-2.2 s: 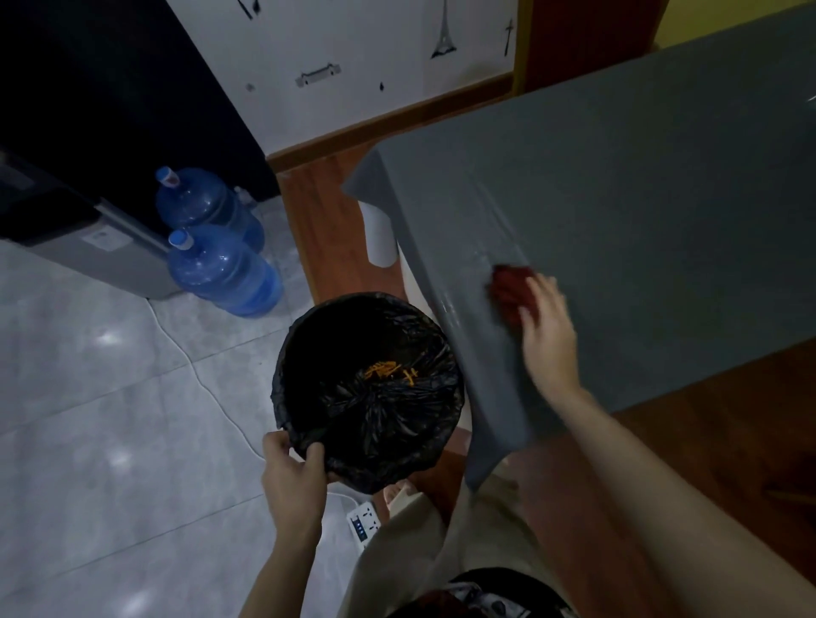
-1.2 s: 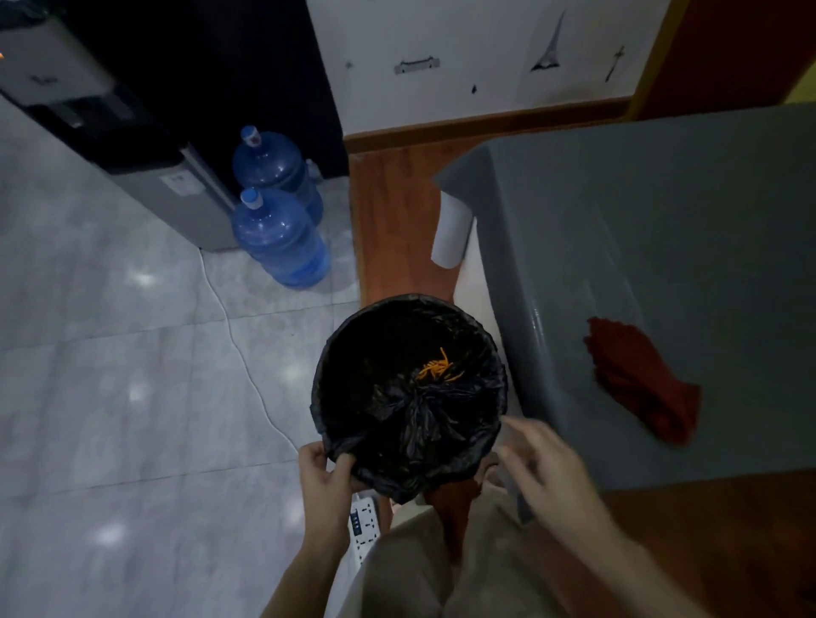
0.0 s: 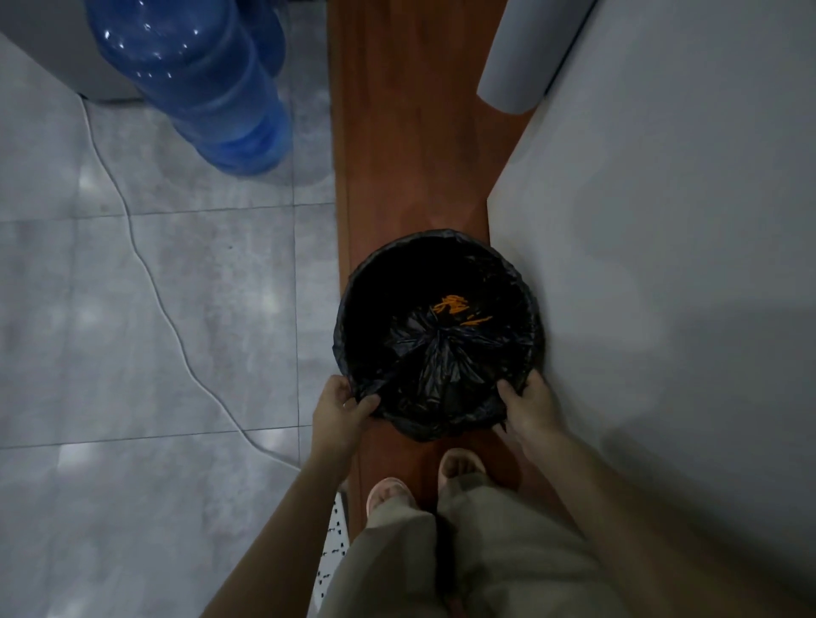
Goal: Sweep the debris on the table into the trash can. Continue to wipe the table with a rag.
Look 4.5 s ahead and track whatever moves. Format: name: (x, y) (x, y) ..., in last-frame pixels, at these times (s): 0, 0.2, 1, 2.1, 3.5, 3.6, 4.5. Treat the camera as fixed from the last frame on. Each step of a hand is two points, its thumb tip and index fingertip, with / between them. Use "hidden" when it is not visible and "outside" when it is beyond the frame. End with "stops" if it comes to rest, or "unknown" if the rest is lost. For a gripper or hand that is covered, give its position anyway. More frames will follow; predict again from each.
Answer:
left hand: (375, 398)/(362, 392) (349, 386)/(349, 388) unknown
right hand: (499, 378)/(524, 366) (491, 370)/(534, 339) unknown

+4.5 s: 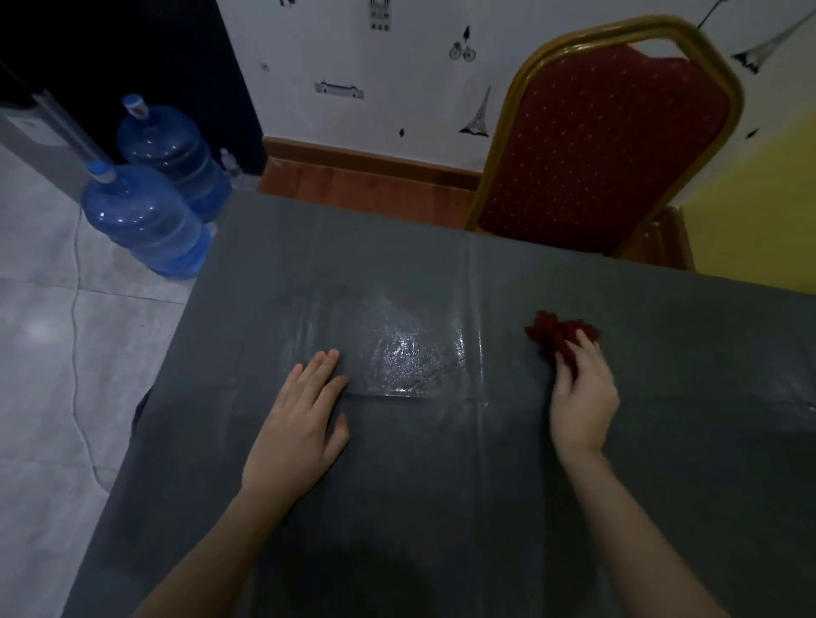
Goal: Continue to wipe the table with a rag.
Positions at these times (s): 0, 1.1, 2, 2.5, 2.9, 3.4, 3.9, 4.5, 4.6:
dark red rag: (561, 339) (593, 403) (680, 436) (657, 469) (471, 509) (665, 433) (574, 487) (705, 523) (774, 525)
left hand: (343, 413)/(344, 379) (507, 456)/(489, 418) (499, 457)/(490, 418) (468, 474)/(462, 435) (410, 459)/(415, 436) (412, 463)/(417, 442) (413, 465)/(417, 442) (646, 555)/(631, 510) (644, 552)/(628, 511)
right hand: (562, 361)/(567, 341) (631, 406)/(606, 400) (694, 465)/(691, 442) (684, 520)/(683, 473) (491, 534)/(485, 507) (668, 474)/(683, 442) (593, 514)/(586, 483) (736, 563)/(724, 523) (810, 575)/(801, 533)

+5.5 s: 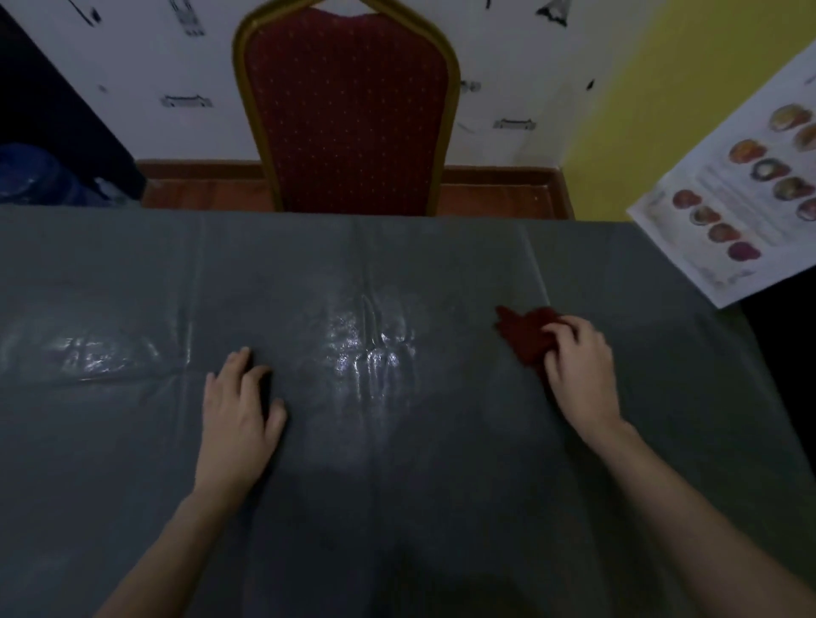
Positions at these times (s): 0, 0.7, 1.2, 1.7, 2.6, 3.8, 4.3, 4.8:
dark red rag: (528, 334) (459, 296) (318, 371) (464, 389) (483, 489) (625, 480) (468, 477) (332, 449)
left hand: (279, 399)/(266, 379) (274, 400)/(264, 376) (274, 401)/(263, 375) (273, 400)/(262, 372) (414, 519)/(413, 471) (423, 575)/(416, 534) (244, 491)/(231, 456) (234, 489)/(231, 449)
right hand: (556, 360)/(551, 334) (486, 296)/(474, 278) (352, 378)/(340, 362) (472, 429)/(472, 397) (517, 526)/(500, 492) (646, 515)/(644, 486) (506, 516)/(492, 478) (353, 483)/(344, 453)

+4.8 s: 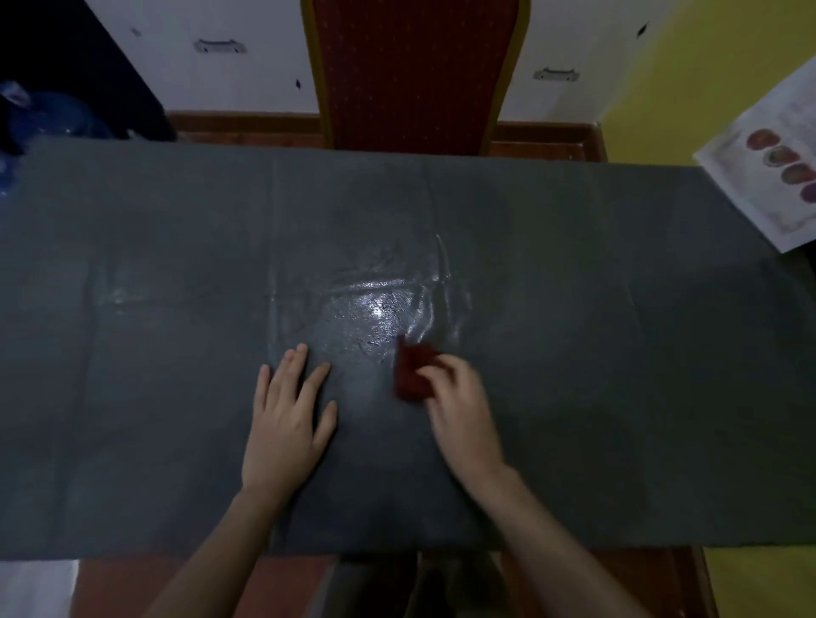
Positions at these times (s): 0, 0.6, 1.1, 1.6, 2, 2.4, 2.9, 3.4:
dark red rag: (414, 370) (451, 291) (461, 258) (418, 320) (529, 345) (542, 418) (682, 433) outside
left hand: (330, 400)/(321, 368) (329, 400)/(321, 368) (330, 399)/(321, 369) (329, 402)/(322, 370) (332, 400)/(323, 374) (516, 460)/(539, 415) (635, 450)/(652, 421) (786, 500)/outside
right hand: (435, 400)/(426, 373) (467, 319)/(459, 295) (485, 275)/(480, 255) (453, 339)/(437, 317) (540, 386)/(537, 361) (545, 463)/(566, 402) (704, 457)/(711, 434) outside

